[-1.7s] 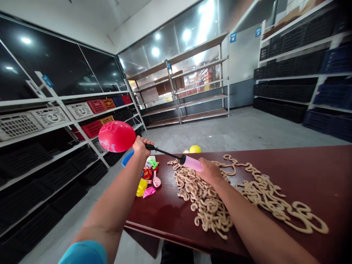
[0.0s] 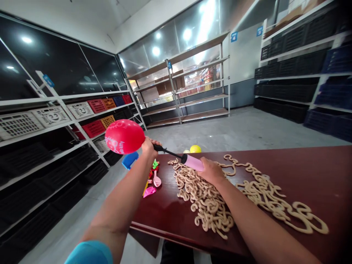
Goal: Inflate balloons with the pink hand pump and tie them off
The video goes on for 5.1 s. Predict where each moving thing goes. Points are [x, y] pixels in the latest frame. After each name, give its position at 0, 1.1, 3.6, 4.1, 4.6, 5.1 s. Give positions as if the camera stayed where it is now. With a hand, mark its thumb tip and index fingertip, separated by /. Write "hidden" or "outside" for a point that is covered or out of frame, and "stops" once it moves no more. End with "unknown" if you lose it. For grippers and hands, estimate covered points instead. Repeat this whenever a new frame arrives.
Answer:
red Hello Kitty balloon: [125, 136] [118, 131] [135, 147] [121, 143] [132, 139] [125, 146]
left hand: [149, 136]/[150, 141] [144, 134]/[146, 138] [161, 143]/[163, 150] [149, 139]/[150, 144] [159, 142]/[159, 147] [153, 142]/[155, 147]

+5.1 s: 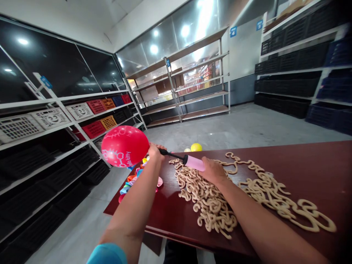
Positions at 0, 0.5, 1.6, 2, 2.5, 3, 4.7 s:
red Hello Kitty balloon: [125, 146] [126, 138] [121, 138] [141, 149] [125, 143] [136, 153] [193, 148]
pink hand pump: [193, 163] [195, 161] [199, 159] [194, 162] [197, 160] [195, 161] [237, 181]
left hand: [154, 141]/[156, 146] [155, 139]/[157, 144] [151, 140]/[151, 143] [167, 147]/[169, 151] [156, 142]/[156, 147] [167, 148]/[169, 152] [181, 162]/[184, 164]
right hand: [201, 168]/[203, 163] [203, 167]/[205, 162] [207, 162]/[210, 158] [203, 166]/[205, 162] [207, 165]/[207, 160] [202, 167]/[203, 157] unknown

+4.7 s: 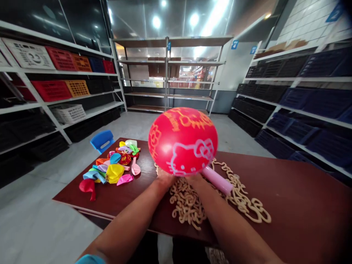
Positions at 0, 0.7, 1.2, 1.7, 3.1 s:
red Hello Kitty balloon: [183, 142] [210, 136] [149, 128] [155, 126] [176, 131]
left hand: [167, 153]/[170, 156] [180, 161]/[181, 167] [150, 145]/[150, 148] [152, 145]/[153, 148] [172, 154]/[173, 160]

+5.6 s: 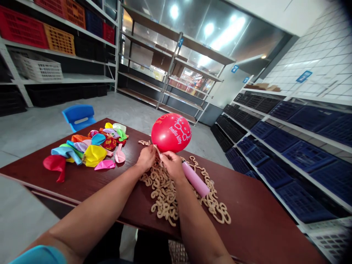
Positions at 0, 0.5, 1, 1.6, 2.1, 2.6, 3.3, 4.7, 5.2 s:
red Hello Kitty balloon: [171, 133] [168, 135] [165, 135] [165, 134] [165, 131] [164, 135] [165, 133] [170, 131] [172, 121]
short piece of beige string: [157, 150] [161, 151] [161, 153] [163, 156] [164, 153] [162, 153] [165, 155] [173, 152] hidden
left hand: [155, 146]/[156, 152] [160, 150]/[160, 156] [162, 151]/[161, 158] [161, 153]/[161, 158] [162, 153]/[162, 158] [160, 152]/[160, 158] [163, 153]/[162, 160] [172, 150]/[169, 158] [177, 137]/[172, 142]
right hand: [161, 155]/[161, 158] [164, 154]/[163, 153] [164, 154]/[164, 154] [164, 157]/[164, 158] [167, 156]/[166, 156] [164, 153]/[162, 152] [169, 151]/[169, 153] [179, 151]/[176, 150] [172, 151]/[173, 148]

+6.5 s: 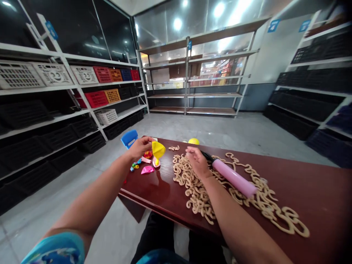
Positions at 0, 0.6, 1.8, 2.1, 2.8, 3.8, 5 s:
pink hand pump: [231, 175] [231, 175] [211, 160] [221, 168] [204, 167] [188, 157] [198, 154]
yellow balloon: [158, 150] [199, 149] [168, 148] [166, 150] [165, 149] [161, 150] [158, 126]
right hand: [189, 154]/[188, 148] [196, 149]/[197, 147] [207, 154]/[211, 149] [221, 175]/[228, 169] [207, 175]/[208, 163] [191, 167]/[194, 153] [201, 164]/[205, 157]

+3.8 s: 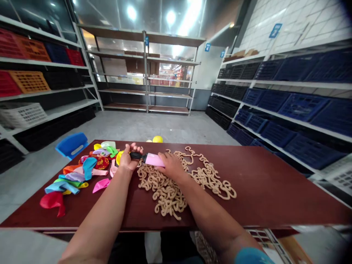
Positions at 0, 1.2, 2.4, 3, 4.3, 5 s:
pink hand pump: [153, 159] [163, 154] stops
yellow balloon: [120, 158] [112, 129] [93, 114] [112, 128] [76, 106] [109, 122]
left hand: [128, 144]/[132, 147] [133, 127]/[136, 137] [124, 114]/[125, 127] [137, 126]/[138, 137] [118, 109]/[118, 122] [138, 125]/[139, 137]
right hand: [157, 169]/[159, 154] [166, 162]/[169, 155] [166, 159]/[169, 153] stops

